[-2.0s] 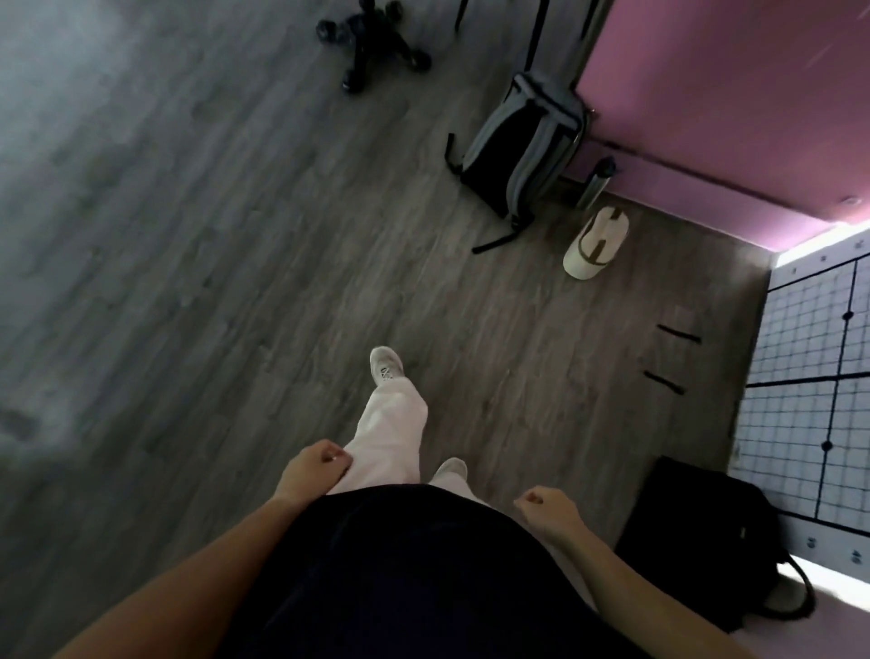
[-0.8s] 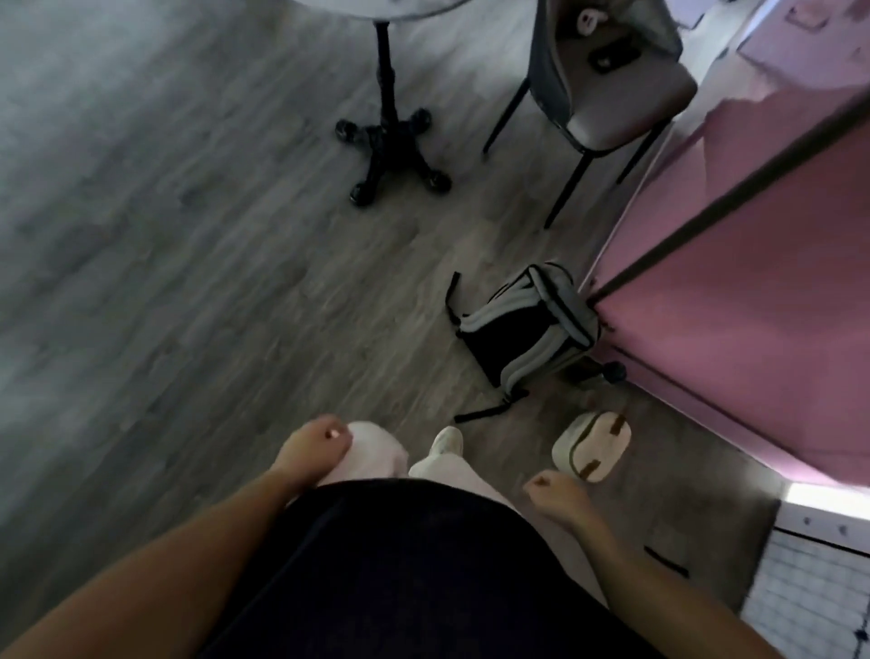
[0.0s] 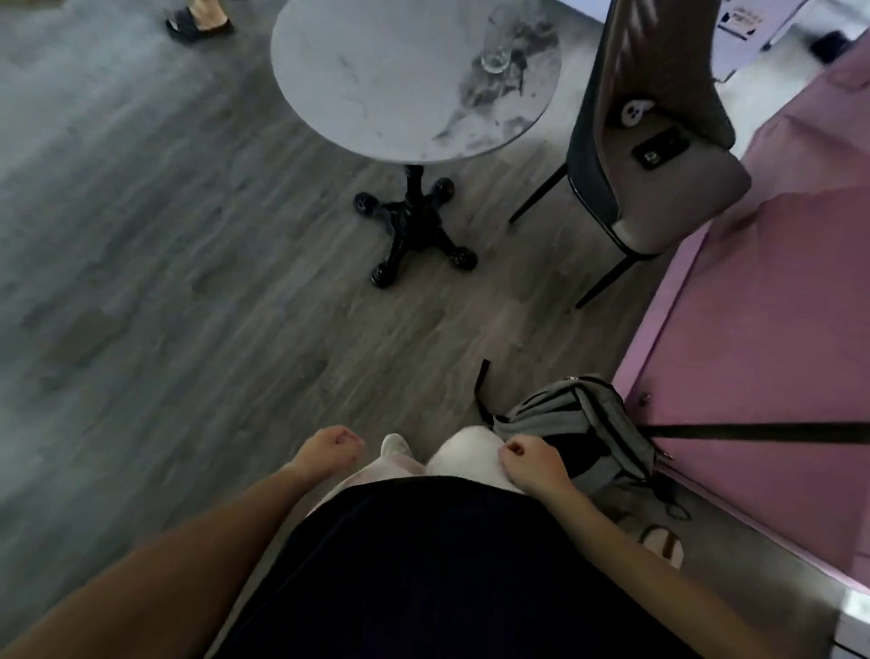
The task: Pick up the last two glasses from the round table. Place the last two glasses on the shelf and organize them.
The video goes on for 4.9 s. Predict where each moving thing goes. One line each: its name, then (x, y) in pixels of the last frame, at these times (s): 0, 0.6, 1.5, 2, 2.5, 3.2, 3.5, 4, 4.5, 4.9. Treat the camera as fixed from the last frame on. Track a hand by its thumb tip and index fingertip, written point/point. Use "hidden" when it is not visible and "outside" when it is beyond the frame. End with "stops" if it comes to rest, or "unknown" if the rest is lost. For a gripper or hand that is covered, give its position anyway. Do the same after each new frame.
clear drinking glass: (496, 45) (496, 45) (496, 45) (497, 46) outside outside outside hidden hidden hidden
left hand: (361, 445)/(360, 449) (403, 322)/(396, 323) (494, 42)/(491, 49) (500, 36)/(486, 40) outside outside outside unknown
right hand: (503, 451)/(505, 465) (521, 297)/(515, 309) (532, 44)/(537, 46) (505, 30)/(507, 37) outside outside outside unknown

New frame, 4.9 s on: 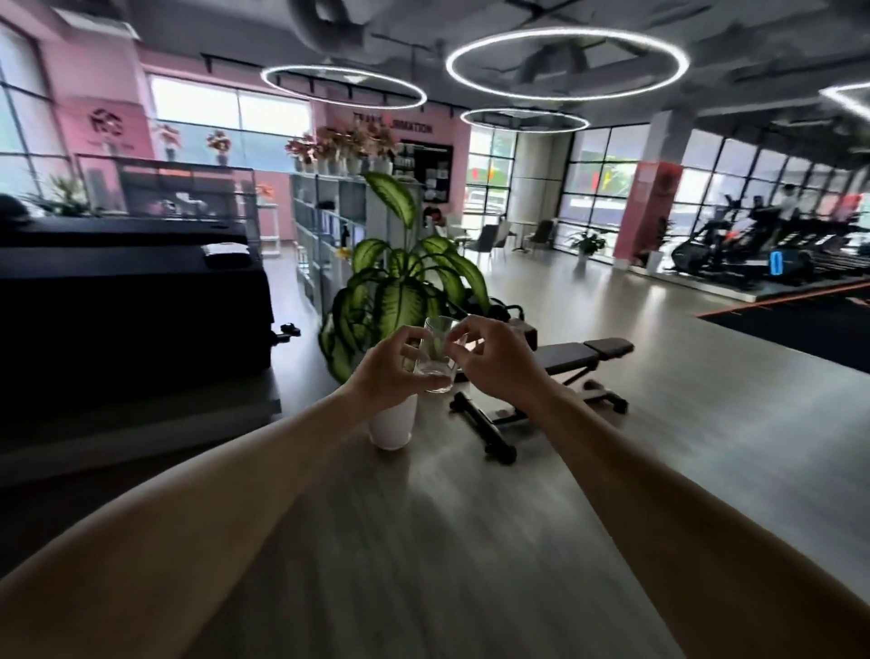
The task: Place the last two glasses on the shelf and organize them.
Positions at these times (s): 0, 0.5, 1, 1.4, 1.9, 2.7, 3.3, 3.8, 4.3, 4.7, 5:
clear drinking glass: (436, 353) (338, 286) (308, 251) (299, 225) (290, 237) (266, 223) (198, 224) (102, 212) outside outside outside
left hand: (450, 385)/(434, 339) (352, 308)/(341, 279) (319, 269)/(308, 248) (308, 238)/(296, 224) (297, 248)/(289, 237) (272, 231)/(263, 223) (207, 232)/(188, 224) (114, 222)/(90, 211) (8, 230)/outside outside outside
right hand: (445, 347)/(446, 343) (346, 282)/(346, 279) (312, 248)/(311, 246) (302, 221)/(301, 221) (292, 234)/(292, 234) (269, 222)/(269, 222) (201, 222)/(199, 223) (107, 210)/(103, 210) outside outside outside

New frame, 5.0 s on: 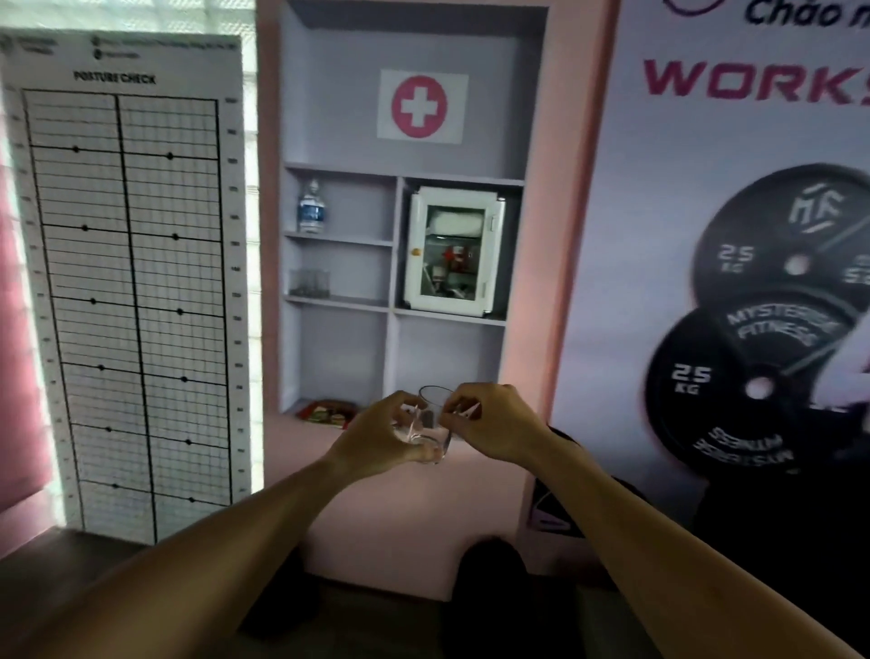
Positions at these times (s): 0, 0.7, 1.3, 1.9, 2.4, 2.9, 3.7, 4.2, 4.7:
clear drinking glass: (431, 421) (324, 325) (332, 284) stops
clear drinking glass: hidden hidden (313, 280) (313, 280) (313, 280) (313, 280) (314, 281) (332, 280) (353, 285)
left hand: (442, 458)/(428, 410) (326, 339)/(324, 318) (337, 297)/(332, 280) (343, 293)/(335, 280) (338, 288)/(328, 270) (332, 290)/(329, 287) (313, 290)/(308, 287) (330, 289)/(320, 287) (348, 290)/(343, 290)
right hand: (442, 417)/(444, 418) (327, 322)/(330, 321) (337, 283)/(337, 281) (339, 281)/(341, 281) (336, 282)/(345, 271) (340, 290)/(339, 289) (318, 283)/(321, 269) (330, 279)/(336, 277) (352, 283)/(357, 275)

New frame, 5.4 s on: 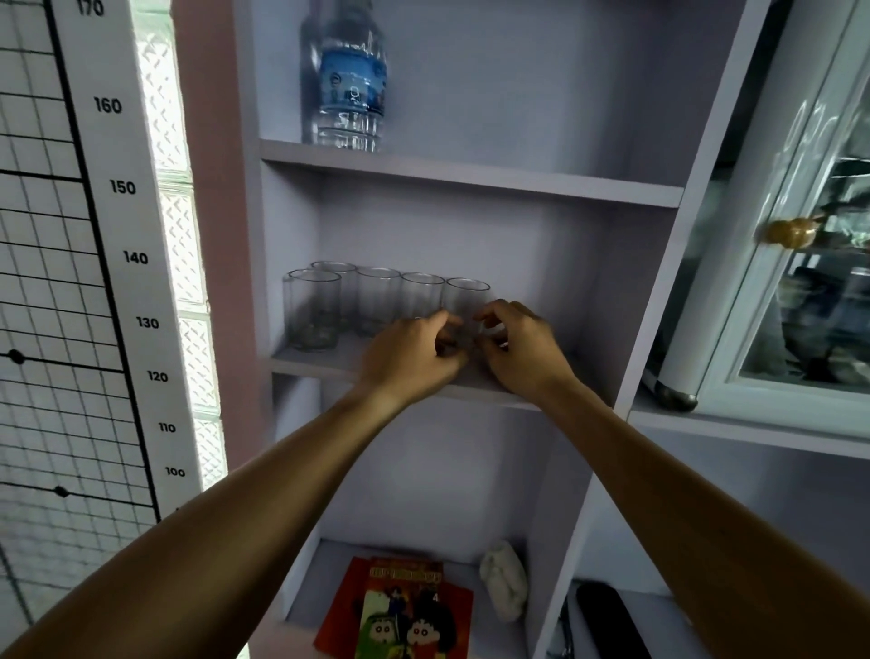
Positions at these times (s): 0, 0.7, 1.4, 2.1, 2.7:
clear drinking glass: (313, 308) (315, 304) (517, 323) (510, 316) (463, 313)
left hand: (465, 345)/(463, 322) (306, 346)/(298, 338) (503, 360)/(500, 341) (475, 350)/(486, 331) (420, 331)/(401, 271)
right hand: (486, 337)/(478, 319) (314, 300)/(315, 288) (523, 324)/(525, 306) (519, 339)/(523, 307) (461, 336)/(477, 277)

